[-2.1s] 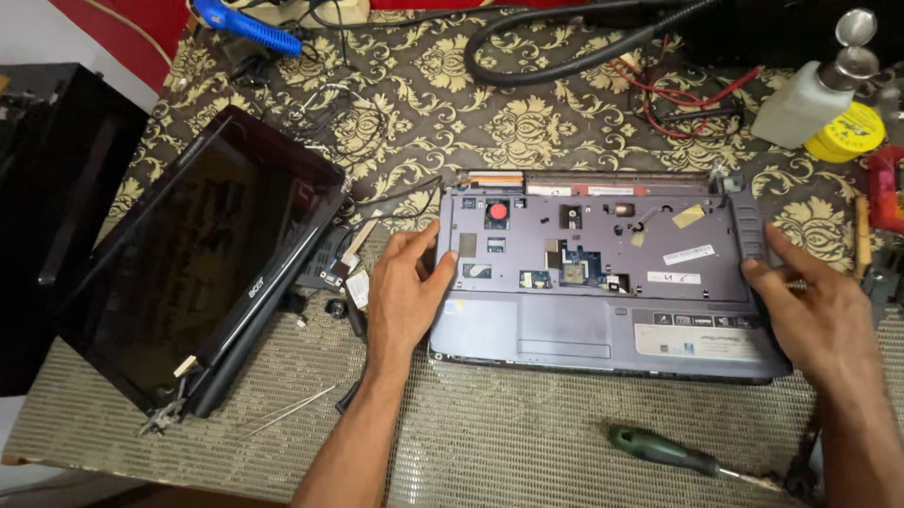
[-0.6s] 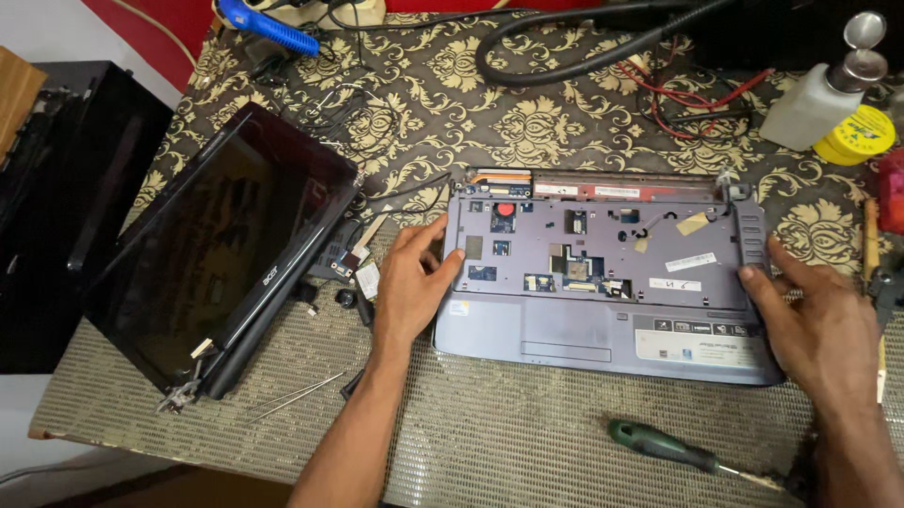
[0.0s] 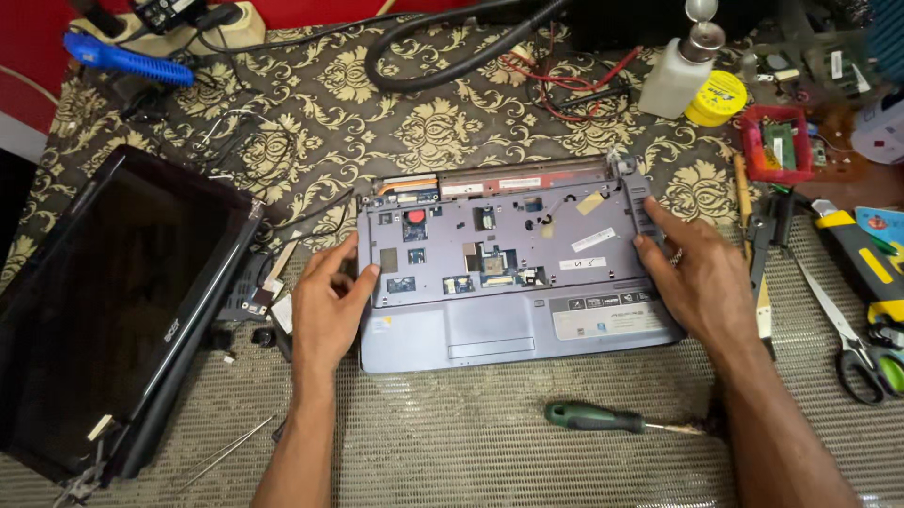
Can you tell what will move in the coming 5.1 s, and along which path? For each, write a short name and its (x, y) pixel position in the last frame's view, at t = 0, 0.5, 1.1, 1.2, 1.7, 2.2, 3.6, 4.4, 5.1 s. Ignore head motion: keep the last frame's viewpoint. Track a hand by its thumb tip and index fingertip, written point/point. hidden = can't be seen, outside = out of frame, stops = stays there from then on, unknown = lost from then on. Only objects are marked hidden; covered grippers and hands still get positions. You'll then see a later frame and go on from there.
grey-purple laptop base with palmrest cover: (511, 268) (514, 271) (514, 275) (514, 274) (511, 268) (511, 268) (520, 254) (517, 271) (509, 293)
left hand: (372, 270)/(353, 233) (371, 268)/(352, 232) (361, 267)/(349, 235) (361, 266)/(350, 236) (365, 267)/(352, 235) (361, 265)/(354, 236) (444, 323)/(440, 320) (355, 228)/(361, 244) (355, 267)/(368, 283)
right hand: (642, 243)/(651, 196) (644, 243)/(655, 200) (655, 231)/(649, 203) (654, 230)/(647, 204) (561, 368)/(549, 334) (556, 362)/(544, 345) (544, 317)/(554, 310) (538, 364)/(546, 360) (540, 392)/(542, 383)

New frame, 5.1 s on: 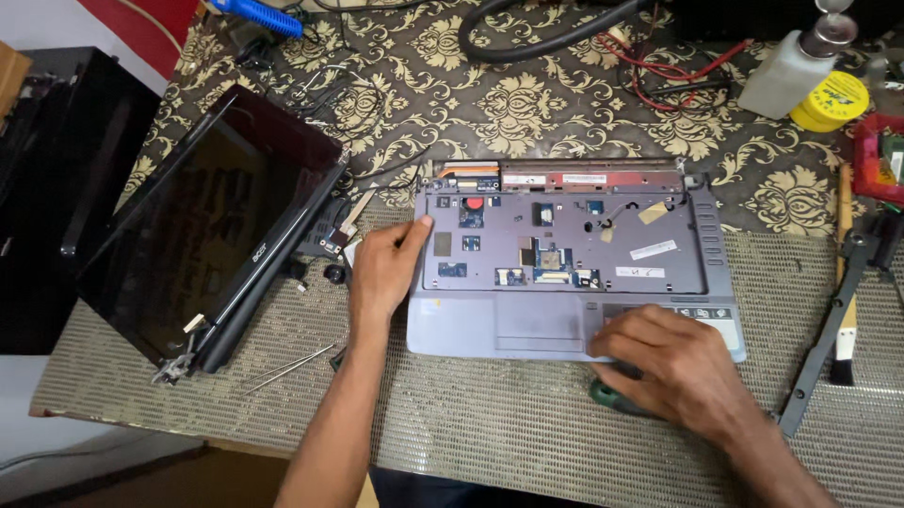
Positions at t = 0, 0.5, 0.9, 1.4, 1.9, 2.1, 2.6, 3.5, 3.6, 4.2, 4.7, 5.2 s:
metal tweezers: (292, 367) (292, 367) (292, 367) (292, 367) (292, 367) (292, 367) (292, 367) (292, 367) (292, 367) (292, 367) (418, 323) (535, 282)
left hand: (427, 219)/(433, 238) (406, 210)/(406, 213) (448, 250)/(447, 222) (449, 243)/(454, 222) (519, 250)/(527, 227) (521, 250)/(528, 227) (514, 258)/(524, 234) (521, 233)/(528, 213) (493, 230)/(496, 213) (474, 235)/(481, 215) (320, 319)/(324, 307) (296, 368)/(285, 345)
right hand: (589, 364)/(594, 355) (569, 345)/(556, 332) (494, 253)/(482, 220) (597, 223)/(576, 187) (566, 266)/(554, 236) (558, 263)/(554, 241) (597, 273)/(587, 250) (672, 265)/(660, 252) (646, 280)/(636, 270) (637, 312)/(628, 297) (774, 296)/(769, 282) (692, 318)/(679, 303)

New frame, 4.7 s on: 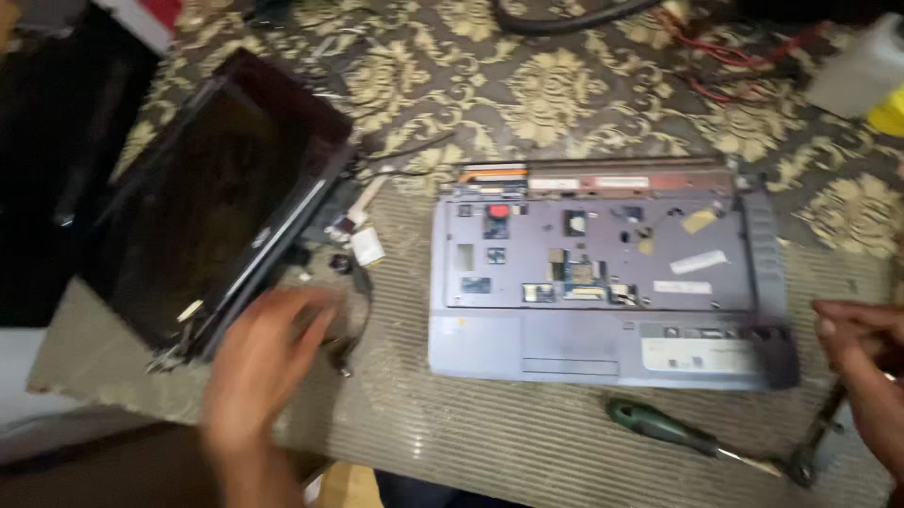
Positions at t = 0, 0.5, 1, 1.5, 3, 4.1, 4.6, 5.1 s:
metal tweezers: (418, 328) (550, 291) (689, 252) (834, 251) (689, 245) (678, 244) (679, 241) (789, 232)
left hand: (326, 317)/(332, 303) (299, 374)/(288, 349) (604, 249)/(608, 194) (455, 205)/(437, 175) (434, 182)/(421, 160) stops
right hand: (828, 324)/(822, 308) (741, 353)/(726, 333) (643, 278)/(634, 268) (774, 259)/(778, 251) (643, 258)/(647, 255) (627, 257)/(628, 255) (628, 256)/(627, 249) (804, 241)/(809, 209)

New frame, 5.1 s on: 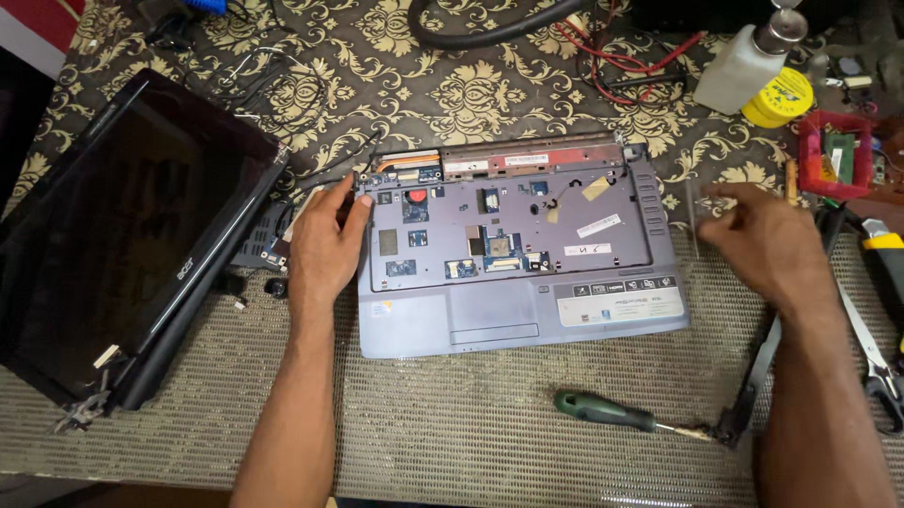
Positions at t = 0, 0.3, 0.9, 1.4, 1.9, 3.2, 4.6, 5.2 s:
metal tweezers: (692, 216) (676, 223) (682, 230) (682, 230) (682, 230) (682, 230) (682, 230) (770, 161)
left hand: (364, 198)/(348, 173) (364, 196)/(349, 171) (365, 198)/(351, 175) (366, 198)/(351, 175) (366, 200)/(351, 176) (366, 200)/(351, 178) (378, 210)/(372, 178) (375, 209)/(370, 180)
right hand: (705, 223)/(706, 194) (691, 224)/(691, 219) (540, 278)/(535, 261) (552, 270)/(532, 267) (542, 268)/(541, 258) (542, 269)/(541, 265) (715, 249)/(700, 212) (773, 198)/(747, 214)

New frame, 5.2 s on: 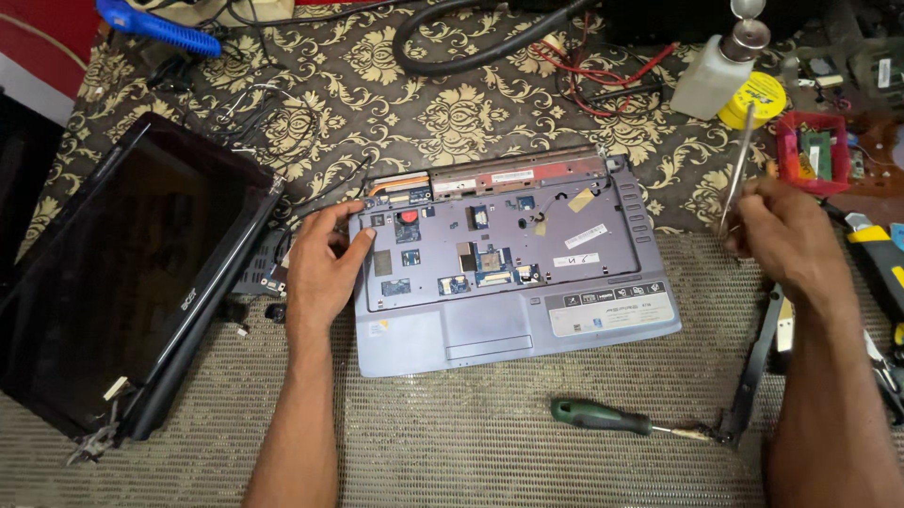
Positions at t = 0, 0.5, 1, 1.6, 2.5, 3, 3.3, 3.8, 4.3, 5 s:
metal tweezers: (737, 167) (601, 215) (572, 239) (571, 241) (590, 246) (615, 252) (604, 257) (599, 265) stops
left hand: (366, 233)/(360, 205) (368, 235)/(359, 206) (368, 234)/(359, 205) (368, 233)/(358, 204) (368, 233)/(359, 205) (367, 234)/(359, 205) (368, 233)/(359, 205) (368, 234)/(359, 205) (368, 233)/(359, 204) (428, 253)/(436, 245)
right hand: (749, 200)/(726, 216) (564, 259)/(560, 235) (544, 266)/(546, 244) (539, 268)/(536, 255) (555, 265)/(551, 258) (575, 280)/(564, 258) (565, 288)/(554, 268) (556, 281)/(553, 273) stops

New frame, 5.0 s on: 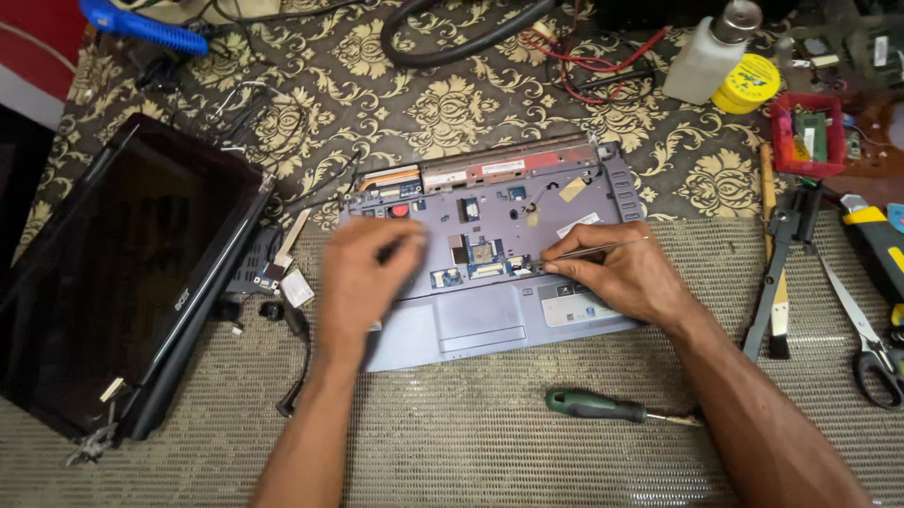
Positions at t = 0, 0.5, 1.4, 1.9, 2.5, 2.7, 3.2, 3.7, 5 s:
metal tweezers: (593, 250) (587, 248) (547, 212) (522, 232) (520, 231) (520, 231) (518, 231) (525, 228) (708, 150)
left hand: (419, 243)/(426, 235) (511, 259)/(508, 257) (508, 259)/(505, 260) (507, 260)/(504, 258) (506, 258)/(504, 260) (507, 258)/(503, 260) (508, 257)/(504, 259) (512, 259)/(514, 258) (423, 242)/(437, 221)
right hand: (550, 267)/(544, 257) (551, 267)/(546, 259) (573, 238)/(552, 239) (535, 262)/(538, 248) (530, 258)/(531, 243) (534, 259)/(532, 246) (528, 254)/(532, 243) (535, 257)/(535, 245) (697, 171)/(652, 167)

